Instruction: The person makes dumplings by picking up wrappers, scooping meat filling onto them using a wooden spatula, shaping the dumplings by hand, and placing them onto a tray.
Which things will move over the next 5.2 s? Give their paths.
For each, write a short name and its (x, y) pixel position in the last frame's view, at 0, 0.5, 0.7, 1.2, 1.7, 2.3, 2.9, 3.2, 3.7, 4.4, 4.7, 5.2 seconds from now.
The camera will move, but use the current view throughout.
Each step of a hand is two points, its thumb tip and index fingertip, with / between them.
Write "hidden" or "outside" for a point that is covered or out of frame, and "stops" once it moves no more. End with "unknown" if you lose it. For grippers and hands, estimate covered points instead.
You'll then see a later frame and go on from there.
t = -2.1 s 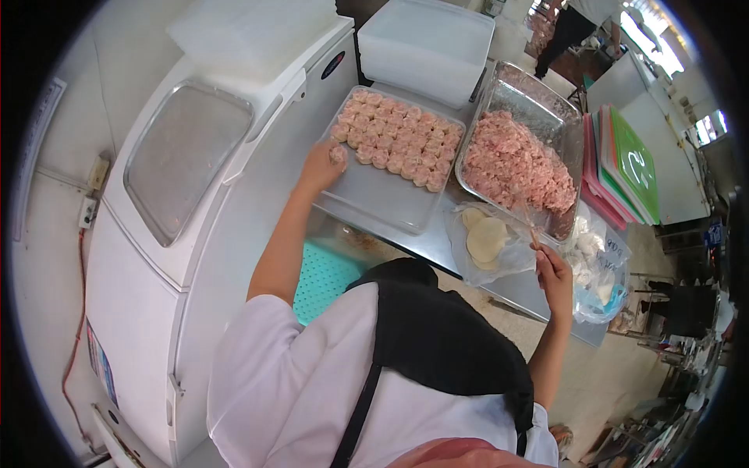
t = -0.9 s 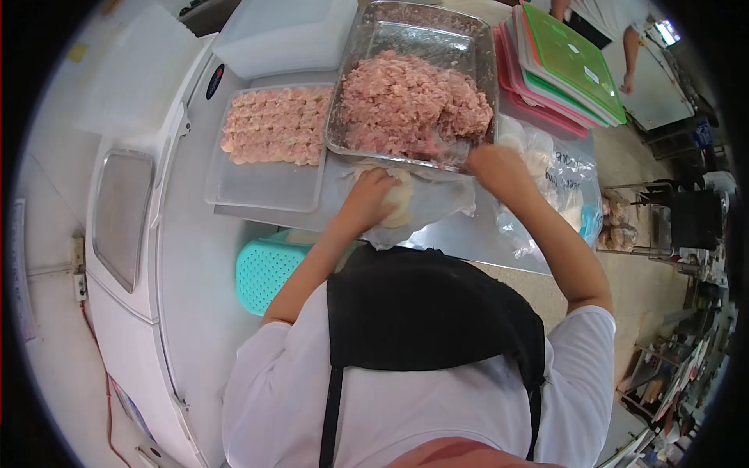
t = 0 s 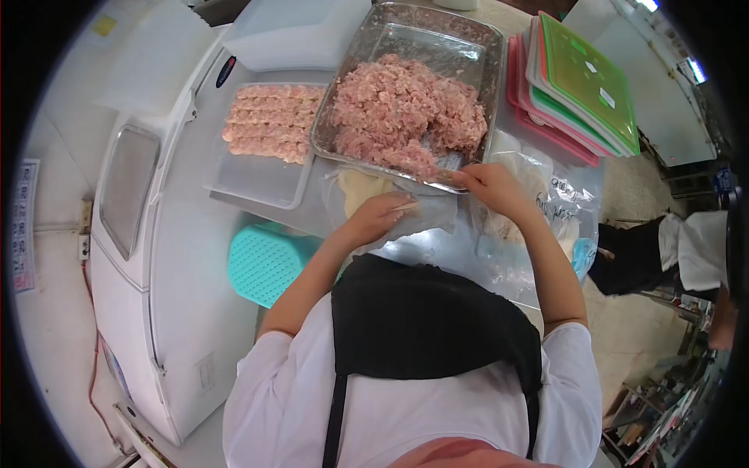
wooden spatula: (442, 177) (456, 136) (406, 113) (418, 170) (408, 136) (423, 129) (441, 146) (417, 127) (398, 148) (304, 158) (382, 179) (393, 174)
dumpling wrapper / meat dumpling: (399, 207) (394, 133) (374, 106) (337, 116) (363, 101) (369, 103) (396, 140) (381, 118) (358, 131) (254, 137) (215, 150) (222, 146)
left hand: (407, 212)/(412, 199) (377, 117)/(394, 117) (334, 77)/(367, 73) (322, 98)/(335, 94) (317, 78)/(361, 73) (330, 76)/(362, 75) (408, 154)/(415, 128) (403, 132)/(389, 111) (372, 151)/(375, 128) (262, 157)/(262, 124) (217, 158)/(211, 142) (224, 150)/(221, 135)
right hand: (457, 176)/(464, 186) (457, 142)/(458, 137) (418, 140)/(424, 127) (435, 172)/(449, 184) (439, 165)/(447, 148) (456, 149)/(455, 136) (468, 155)/(460, 144) (454, 149)/(452, 136) (444, 171)/(439, 153) (324, 174)/(335, 153) (390, 206)/(398, 192) (400, 203)/(408, 192)

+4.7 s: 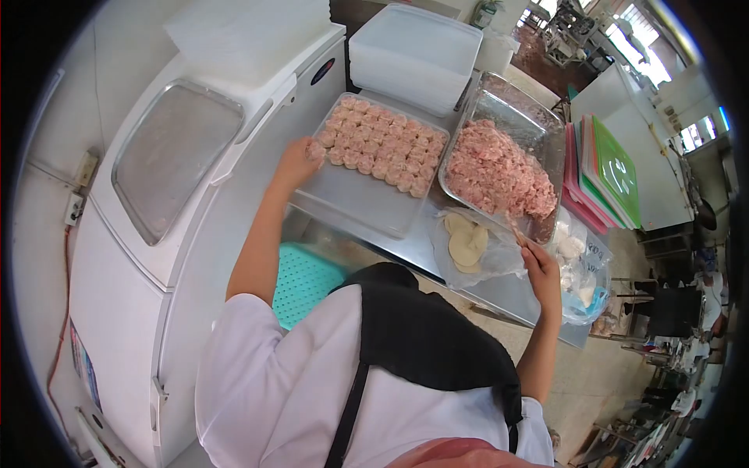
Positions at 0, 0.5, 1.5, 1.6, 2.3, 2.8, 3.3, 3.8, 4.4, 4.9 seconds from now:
wooden spatula: (516, 230) (522, 228) (558, 216) (567, 213) (543, 234) (542, 239) (532, 231) (558, 199) (552, 208) (558, 200)
dumpling wrapper / meat dumpling: hidden hidden hidden hidden (486, 246) (493, 241) (489, 210) (520, 163) (527, 168) (528, 173)
left hand: (321, 160)/(315, 140) (323, 154)/(323, 137) (361, 179)/(359, 153) (394, 191)/(394, 169) (484, 239)/(484, 231) (491, 229)/(487, 224) (486, 195)/(484, 192) (520, 148)/(516, 148) (511, 137)/(527, 146) (526, 145)/(536, 147)
right hand: (524, 252)/(523, 242) (530, 251)/(527, 243) (579, 230)/(582, 225) (583, 222)/(587, 220) (556, 243)/(555, 243) (557, 247)/(557, 249) (545, 236)/(550, 238) (565, 205)/(551, 215) (560, 222)/(559, 214) (571, 228)/(570, 218)

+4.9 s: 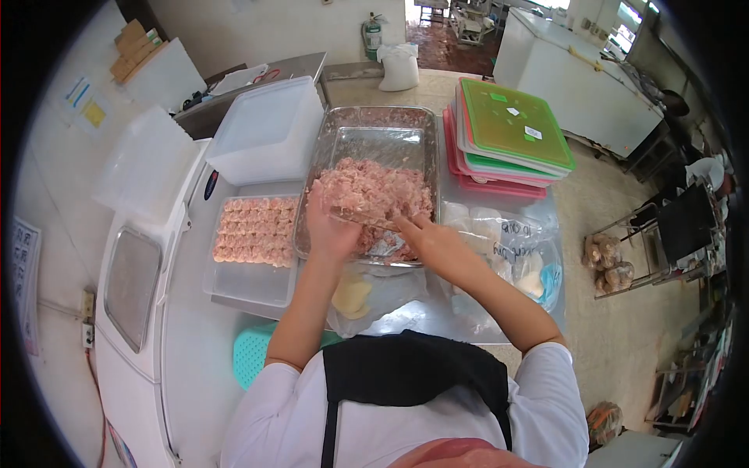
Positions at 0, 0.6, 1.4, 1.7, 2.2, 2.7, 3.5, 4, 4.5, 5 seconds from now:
wooden spatula: (374, 219) (396, 227) (379, 238) (351, 244) (287, 257) (340, 258) (397, 243) (424, 250) (414, 256) (386, 255)
dumpling wrapper / meat dumpling: (341, 207) (364, 223) (342, 230) (317, 229) (240, 244) (263, 275) (283, 272) stops
dumpling wrapper / meat dumpling: hidden hidden hidden hidden hidden hidden hidden hidden (352, 287) (323, 267)
left hand: (315, 185)/(343, 175) (376, 234)/(377, 215) (361, 245)/(357, 214) (326, 241)/(321, 216) (246, 259)/(243, 239) (263, 284)/(257, 263) (276, 277)/(268, 252) (297, 273)/(294, 261) (348, 289)/(348, 281) (310, 263)/(310, 255)
right hand: (408, 240)/(407, 227) (432, 237)/(423, 227) (415, 252)/(408, 236) (380, 256)/(380, 238) (303, 266)/(306, 249) (351, 282)/(360, 268) (426, 256)/(433, 250) (440, 258)/(442, 260) (436, 257)/(438, 258) (408, 256)/(415, 259)

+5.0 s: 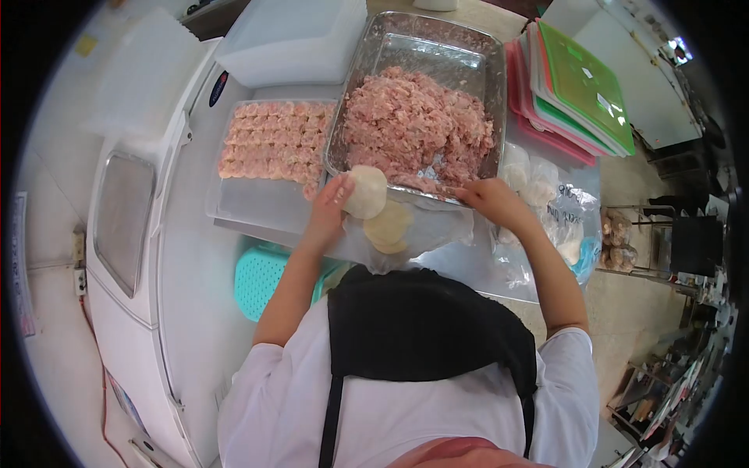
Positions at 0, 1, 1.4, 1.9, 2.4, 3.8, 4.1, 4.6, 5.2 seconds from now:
wooden spatula: (442, 188) (457, 194) (489, 151) (434, 155) (466, 131) (458, 161) (463, 143) (468, 134) (424, 166)
dumpling wrapper / meat dumpling: (364, 192) (410, 207) (430, 135) (402, 133) (385, 130) (411, 141) (410, 136) (421, 153) (366, 153)
left hand: (350, 187)/(348, 175) (424, 210)/(429, 204) (404, 117)/(422, 112) (349, 112)/(387, 105) (362, 115)/(378, 98) (433, 161)/(408, 120) (439, 158)/(419, 125) (431, 175)/(426, 122) (377, 175)/(372, 141)
right hand: (470, 196)/(474, 200) (480, 200)/(489, 205) (501, 164)/(485, 169) (474, 188)/(470, 170) (496, 167)/(490, 152) (499, 181)/(490, 166) (500, 164)/(496, 149) (498, 164)/(493, 145) (466, 191)/(467, 170)

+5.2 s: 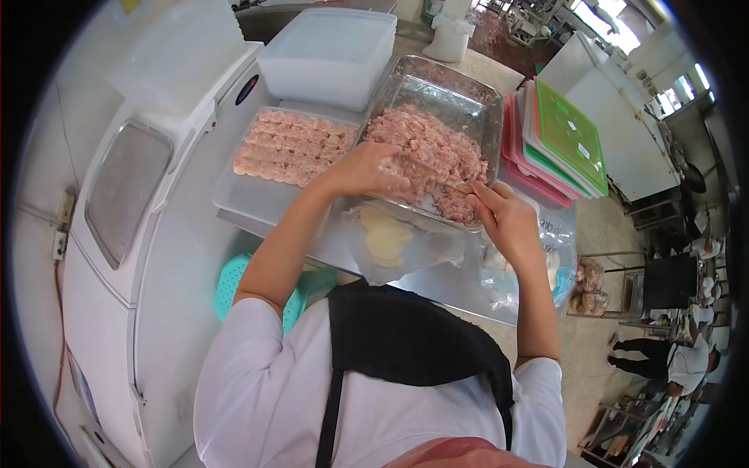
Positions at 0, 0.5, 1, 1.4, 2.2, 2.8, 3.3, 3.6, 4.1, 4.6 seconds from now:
wooden spatula: (442, 179) (350, 177) (406, 205) (414, 207) (482, 203) (447, 211) (456, 214) (473, 177) (436, 172) (439, 174)
dumpling wrapper / meat dumpling: (391, 166) (319, 163) (295, 199) (311, 196) stops
dumpling wrapper / meat dumpling: hidden hidden hidden hidden (398, 237) (392, 234) (409, 212) (410, 182) (414, 151) (413, 156)
left hand: (401, 184)/(398, 157) (329, 188)/(333, 154) (296, 212)/(295, 187) (315, 201)/(312, 168) (395, 253)/(400, 239) (397, 241)/(398, 235) (405, 208)/(410, 205) (408, 185)/(428, 169) (391, 124)/(411, 122) (399, 118)/(422, 122)
right hand: (474, 200)/(475, 186) (381, 203)/(383, 188) (416, 230)/(421, 224) (424, 230)/(429, 224) (502, 207)/(502, 209) (469, 219)/(472, 225) (470, 215)/(471, 222) (478, 182)/(467, 199) (444, 193)/(445, 188) (468, 202)/(469, 184)

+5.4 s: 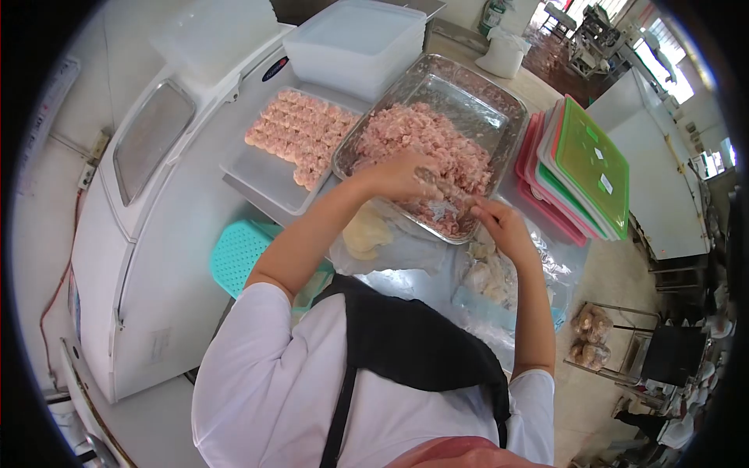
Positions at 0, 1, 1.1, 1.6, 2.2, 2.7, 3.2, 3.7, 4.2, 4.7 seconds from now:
wooden spatula: (452, 193) (403, 176) (396, 169) (388, 188) (397, 196) (432, 228) (436, 211) (435, 219) (444, 215) (448, 205)
dumpling wrapper / meat dumpling: (424, 178) (368, 161) (346, 158) (276, 168) (290, 170) stops
round dumpling wrapper: hidden hidden hidden hidden hidden hidden (358, 226) (371, 233) (367, 216) (366, 201)
left hand: (434, 200)/(434, 171) (376, 186)/(382, 155) (351, 186)/(357, 156) (274, 181)/(277, 158) (288, 178)/(298, 149) (304, 98)/(308, 94) (307, 104)/(312, 101) (369, 234)/(377, 225) (357, 202)/(367, 209) (372, 197)/(372, 190)
right hand: (477, 211)/(477, 200) (439, 207)/(446, 191) (414, 198)/(424, 181) (386, 209)/(396, 200) (393, 225)/(403, 217) (427, 262)/(436, 256) (440, 256)/(448, 251) (449, 231)/(454, 236) (461, 224)/(466, 230) (464, 216)/(467, 223)

